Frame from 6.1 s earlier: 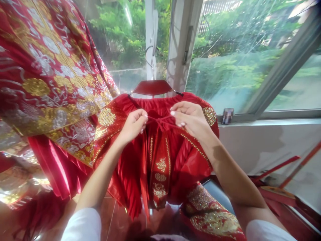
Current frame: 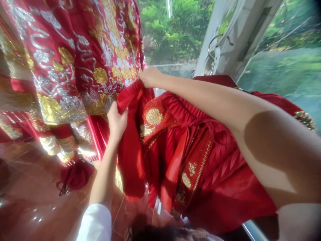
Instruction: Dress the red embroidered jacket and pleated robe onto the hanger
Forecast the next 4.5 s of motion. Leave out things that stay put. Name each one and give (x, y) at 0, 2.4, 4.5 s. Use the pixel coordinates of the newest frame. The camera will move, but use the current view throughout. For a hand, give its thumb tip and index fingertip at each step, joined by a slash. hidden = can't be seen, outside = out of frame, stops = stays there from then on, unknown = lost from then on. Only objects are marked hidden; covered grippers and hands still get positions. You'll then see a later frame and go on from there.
red jacket with gold phoenix embroidery: (130, 137) (162, 128) (161, 133)
left hand: (126, 111)/(124, 109) (210, 77)/(203, 85) (240, 68)/(246, 65)
right hand: (146, 88)/(144, 88) (207, 92)/(203, 95) outside

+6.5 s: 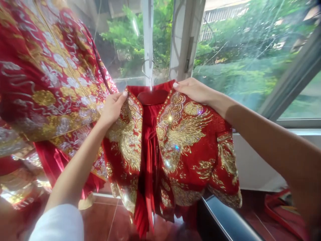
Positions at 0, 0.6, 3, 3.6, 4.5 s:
red jacket with gold phoenix embroidery: (168, 144) (160, 144) (157, 145) (164, 146) (164, 144)
left hand: (128, 91)/(121, 103) (119, 121)/(119, 110) (127, 102)/(122, 111) (130, 119)/(121, 106) unknown
right hand: (170, 85)/(177, 96) (191, 110)/(180, 110) (173, 97)/(181, 102) (198, 110)/(203, 107) (161, 181)/(159, 180)

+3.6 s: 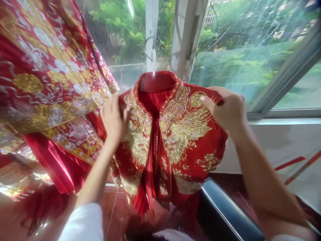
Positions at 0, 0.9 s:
right hand: (202, 99)/(206, 96) (163, 172)/(161, 171)

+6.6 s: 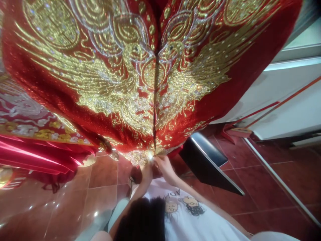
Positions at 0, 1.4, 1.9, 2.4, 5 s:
red jacket with gold phoenix embroidery: (155, 87) hidden (154, 99) (164, 97) (206, 102)

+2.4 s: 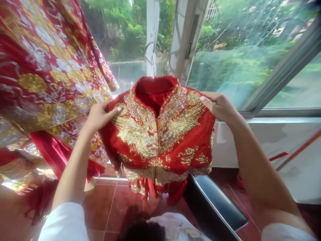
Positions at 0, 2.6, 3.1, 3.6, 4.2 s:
red jacket with gold phoenix embroidery: (158, 137) (195, 143) (205, 173) (215, 202) (204, 207)
red pleated robe with drawstring: (155, 189) (155, 189) (155, 141) (157, 136) hidden
right hand: (196, 100)/(197, 106) (213, 120)/(215, 124) unknown

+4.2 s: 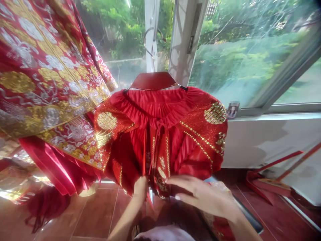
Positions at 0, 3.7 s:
right hand: (176, 192)/(166, 178) (163, 183)/(160, 184)

